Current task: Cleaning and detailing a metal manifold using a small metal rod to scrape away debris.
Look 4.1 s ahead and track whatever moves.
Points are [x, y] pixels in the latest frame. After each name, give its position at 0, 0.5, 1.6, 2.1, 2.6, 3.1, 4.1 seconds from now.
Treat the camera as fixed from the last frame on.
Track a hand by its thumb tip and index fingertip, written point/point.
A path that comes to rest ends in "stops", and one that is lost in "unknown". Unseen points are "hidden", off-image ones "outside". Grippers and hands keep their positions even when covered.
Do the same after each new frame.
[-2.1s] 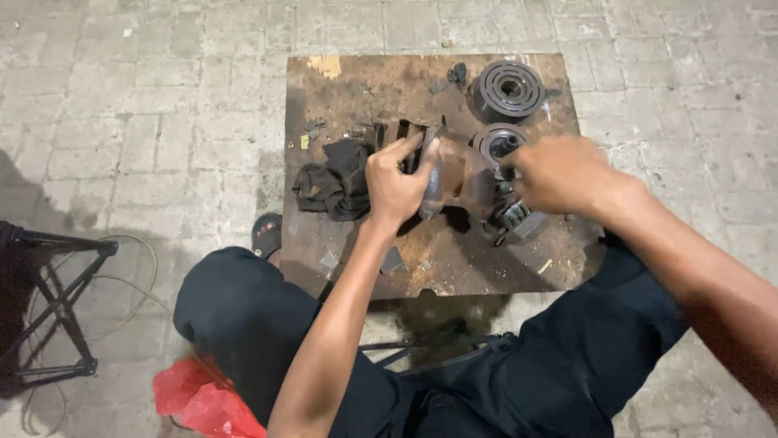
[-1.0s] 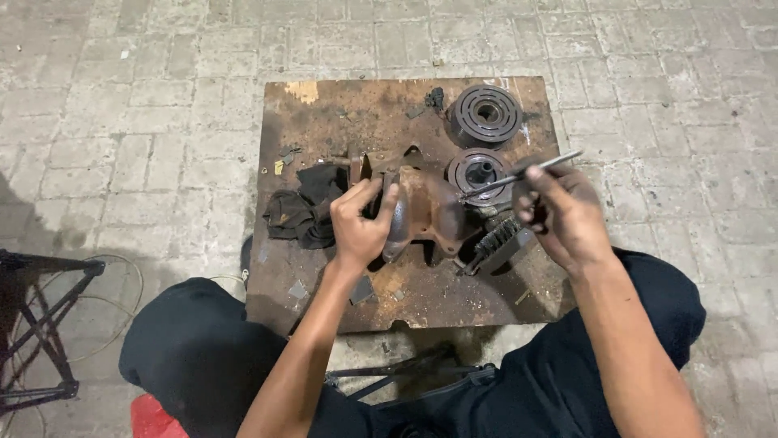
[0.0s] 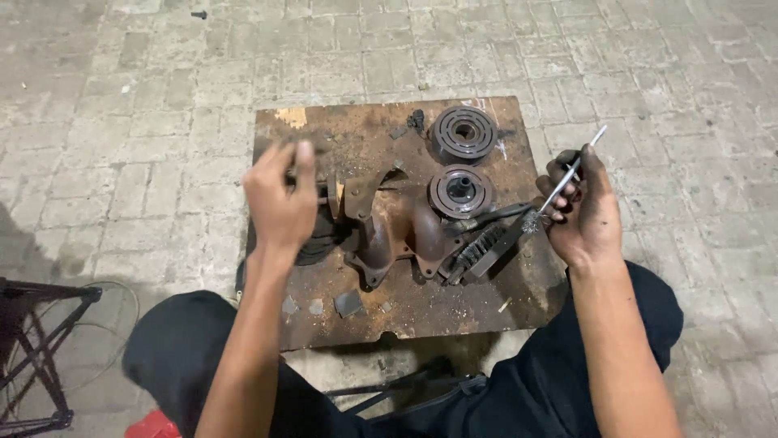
thin metal rod with wire brush tip: [565, 178] [543, 181] [430, 208] [424, 203] [473, 194] [500, 193] [545, 118]
left hand: [308, 139]/[329, 156] [338, 174]/[316, 180] [319, 157]/[322, 156] [318, 189]/[323, 164] [327, 190]/[327, 166] [326, 180]/[327, 159] [330, 179]/[330, 161]
right hand: [592, 146]/[567, 160] [563, 152]/[542, 164] [413, 251]/[423, 211] [419, 239]/[431, 193] [454, 189]/[453, 177] [510, 163]/[499, 184] [542, 136]/[537, 127]

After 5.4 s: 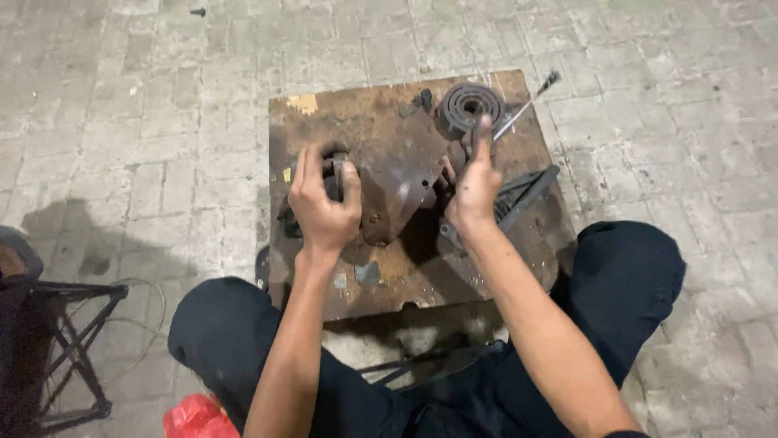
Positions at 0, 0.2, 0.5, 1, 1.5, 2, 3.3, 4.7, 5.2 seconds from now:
rusty metal exhaust manifold: [394, 198] [393, 196] [390, 191] [389, 176] [383, 167] [404, 214] stops
thin metal rod with wire brush tip: [513, 119] [551, 110] [525, 135] [458, 161] [454, 159] [443, 169] [563, 115] [444, 250] [455, 238]
left hand: [346, 162]/[345, 144] [346, 161]/[345, 146] [339, 154]/[338, 137] [343, 133]/[332, 123] [350, 126]/[324, 95] [372, 146]/[347, 139] [380, 214]/[373, 156] [398, 219]/[363, 176] [397, 214]/[363, 174]
right hand: [483, 111]/[488, 138] [538, 97]/[510, 136] [502, 126]/[480, 148] [453, 154]/[442, 174] [441, 165]/[427, 153] [436, 187]/[429, 203] [640, 112]/[565, 104] [436, 246]/[424, 230] [448, 230]/[436, 214]

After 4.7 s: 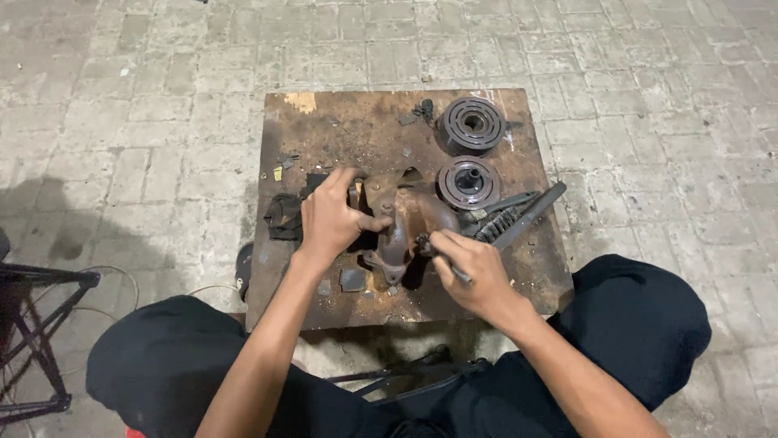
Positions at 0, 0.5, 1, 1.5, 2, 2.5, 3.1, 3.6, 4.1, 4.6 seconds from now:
thin metal rod with wire brush tip: [446, 262] [459, 250] [461, 243] [472, 244] [468, 246] [482, 239] [468, 260] [476, 252] [484, 245] [469, 257]
left hand: [403, 227]/[368, 180] [401, 222]/[368, 178] [399, 220]/[367, 176] [401, 226]/[365, 164] [400, 226]/[369, 173] stops
right hand: [438, 257]/[427, 239] [452, 242]/[442, 225] [459, 237]/[441, 237] [461, 235]/[448, 234] [462, 234]/[458, 248] [481, 227]/[473, 237] [461, 246]/[454, 254] [468, 239]/[462, 244] [481, 233]/[473, 242] [457, 246]/[446, 243]

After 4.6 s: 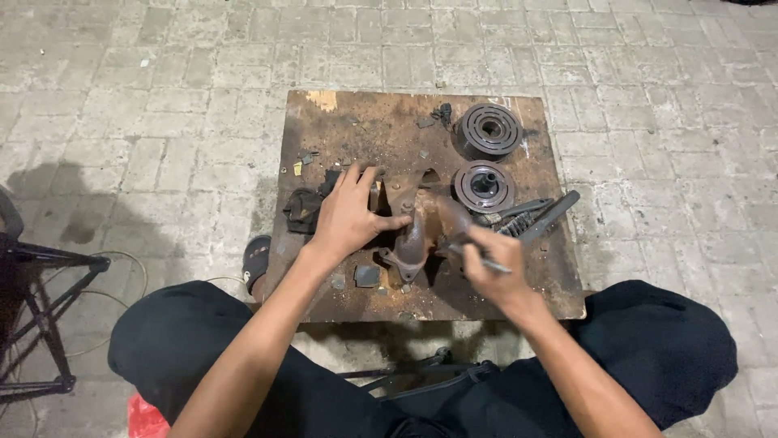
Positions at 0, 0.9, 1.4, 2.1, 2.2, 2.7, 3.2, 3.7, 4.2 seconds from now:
thin metal rod with wire brush tip: [477, 258] [487, 201] [458, 218] [471, 217] [494, 206] [476, 225] [503, 202] [510, 206] [498, 209]
right hand: [465, 246]/[455, 243] [480, 200]/[470, 208] [454, 213]/[455, 221] [467, 217]/[462, 223] [485, 202]/[473, 206] [469, 222]/[463, 228] [494, 192]/[487, 201] [514, 194]/[514, 199] [525, 198]/[510, 200]

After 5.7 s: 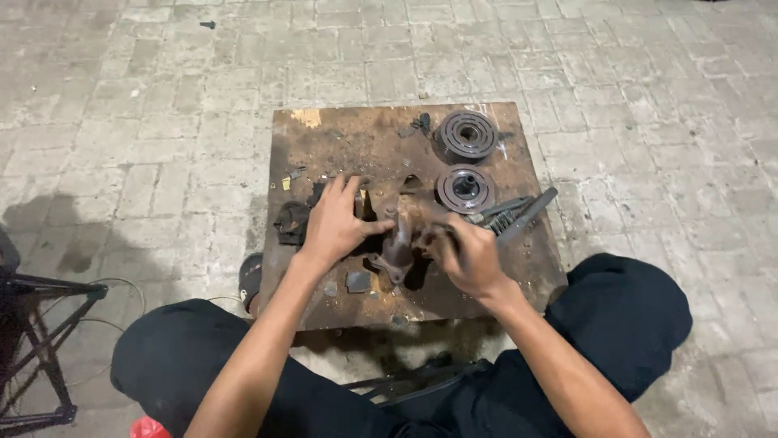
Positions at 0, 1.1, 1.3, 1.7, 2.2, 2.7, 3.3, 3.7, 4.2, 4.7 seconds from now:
thin metal rod with wire brush tip: [438, 234] [444, 238] [434, 240] [445, 218] [432, 219] [438, 219] [449, 215] [437, 220] [457, 211] [440, 221]
right hand: [433, 225]/[432, 230] [449, 235]/[442, 234] [429, 244]/[425, 235] [447, 219]/[437, 224] [432, 219]/[430, 222] [432, 220]/[428, 221] [444, 213]/[438, 211] [430, 224]/[434, 225] [454, 205]/[448, 205] [437, 220]/[435, 226]

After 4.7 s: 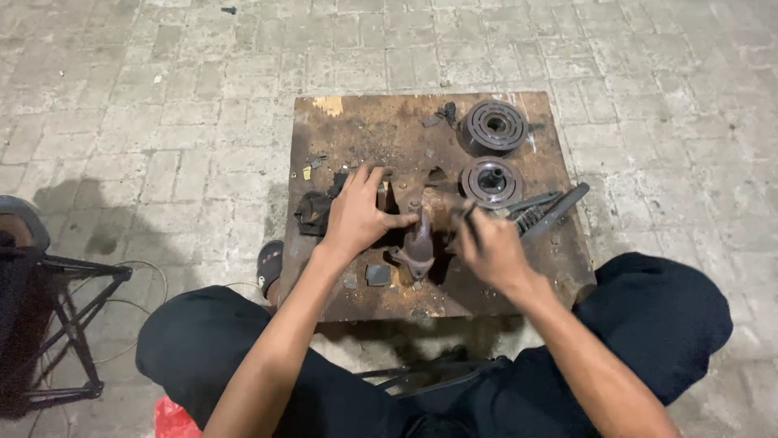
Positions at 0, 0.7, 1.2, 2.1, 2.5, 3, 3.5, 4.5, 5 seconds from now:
thin metal rod with wire brush tip: [462, 219] [487, 201] [464, 217] [465, 209] [462, 208] [488, 197] [454, 225] [470, 225] [469, 211]
right hand: [459, 218]/[456, 224] [486, 193]/[479, 197] [462, 211]/[460, 219] [465, 200]/[459, 207] [454, 205]/[456, 212] [475, 188]/[467, 193] [451, 223]/[450, 230] [463, 216]/[455, 214] [477, 198]/[467, 206]

